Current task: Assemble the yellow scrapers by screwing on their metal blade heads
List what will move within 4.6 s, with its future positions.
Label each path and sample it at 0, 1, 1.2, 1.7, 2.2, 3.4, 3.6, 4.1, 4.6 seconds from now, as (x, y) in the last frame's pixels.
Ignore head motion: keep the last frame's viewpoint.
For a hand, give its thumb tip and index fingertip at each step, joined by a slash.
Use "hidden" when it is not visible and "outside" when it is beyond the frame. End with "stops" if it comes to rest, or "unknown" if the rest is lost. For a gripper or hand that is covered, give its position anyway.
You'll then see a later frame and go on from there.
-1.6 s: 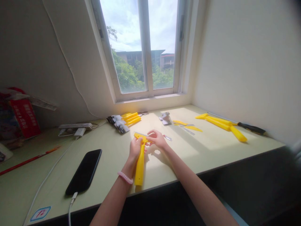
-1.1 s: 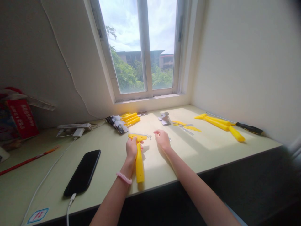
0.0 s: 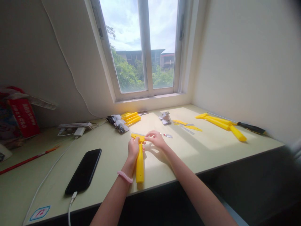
left hand: (140, 137)/(141, 139) (140, 137)/(141, 139) (140, 138)/(141, 139) (137, 137)/(138, 138) (140, 138)/(141, 139) (151, 140)/(150, 141) stops
right hand: (146, 138)/(145, 138) (147, 139)/(146, 138) (146, 139)/(145, 138) (153, 137)/(150, 137) (154, 138)/(152, 138) (146, 140)/(147, 139) (146, 140)/(147, 139) (148, 141)/(147, 140) (149, 138)/(148, 137)

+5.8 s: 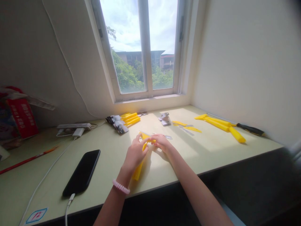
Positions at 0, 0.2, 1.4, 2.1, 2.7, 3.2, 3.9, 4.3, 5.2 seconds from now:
yellow scraper with metal blade: (141, 161) (146, 139) (138, 144) (132, 146) (135, 148) stops
small clear-handled screwdriver: (167, 137) (167, 137) (167, 137) (167, 137) (167, 137) (167, 137) (167, 137) (162, 135) (159, 131)
left hand: (147, 146)/(151, 138) (149, 149)/(152, 139) (139, 144)/(143, 136) (135, 136)/(133, 130) (141, 138)/(139, 130) stops
right hand: (150, 139)/(150, 139) (150, 139)/(151, 138) (150, 130)/(146, 134) (146, 135)/(145, 137) (148, 132)/(149, 132) (148, 135)/(149, 135) (150, 132)/(150, 133) (165, 137)/(165, 137) (159, 130)/(160, 131)

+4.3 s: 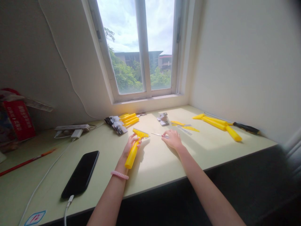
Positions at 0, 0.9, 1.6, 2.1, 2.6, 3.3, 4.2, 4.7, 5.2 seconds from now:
right hand: (164, 137)/(164, 137) (158, 130)/(159, 132) (158, 130)/(158, 132) (161, 129)/(158, 129) (161, 130)/(160, 130) (160, 131)/(161, 132) stops

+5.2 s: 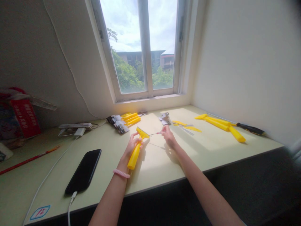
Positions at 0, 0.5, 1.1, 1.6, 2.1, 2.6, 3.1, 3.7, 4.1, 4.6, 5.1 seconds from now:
small clear-handled screwdriver: (159, 133) (159, 133) (159, 132) (159, 132) (159, 132) (160, 135) (167, 137) stops
left hand: (142, 139)/(140, 134) (143, 139)/(140, 134) (143, 139)/(140, 133) (143, 139)/(140, 133) (143, 139)/(140, 133) (137, 137)/(134, 131) (138, 137)/(134, 132) (138, 137)/(134, 131) (140, 137)/(137, 131) (144, 140)/(143, 132) (148, 142)/(150, 137)
right hand: (162, 131)/(163, 132) (162, 131)/(163, 132) (162, 131)/(163, 131) (161, 130)/(163, 132) (160, 130)/(160, 132) (164, 137)/(161, 137) (150, 137)/(148, 139) (152, 136)/(150, 139) (154, 138)/(150, 139) (151, 131)/(151, 131) (148, 134)/(148, 135)

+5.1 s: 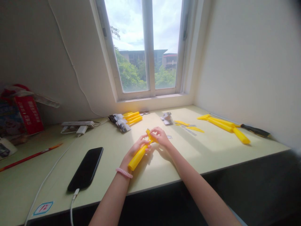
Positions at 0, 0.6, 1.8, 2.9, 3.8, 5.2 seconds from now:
small clear-handled screwdriver: (170, 137) (170, 137) (163, 133) (157, 127) (158, 129) (160, 129)
left hand: (150, 142)/(152, 136) (151, 142)/(152, 136) (142, 137)/(139, 131) (145, 139)/(143, 132) (146, 140)/(145, 134) (148, 141)/(148, 135)
right hand: (151, 133)/(150, 134) (150, 134)/(151, 135) (167, 132)/(167, 134) (160, 127)/(159, 126) (162, 128)/(160, 127) (165, 127)/(162, 127)

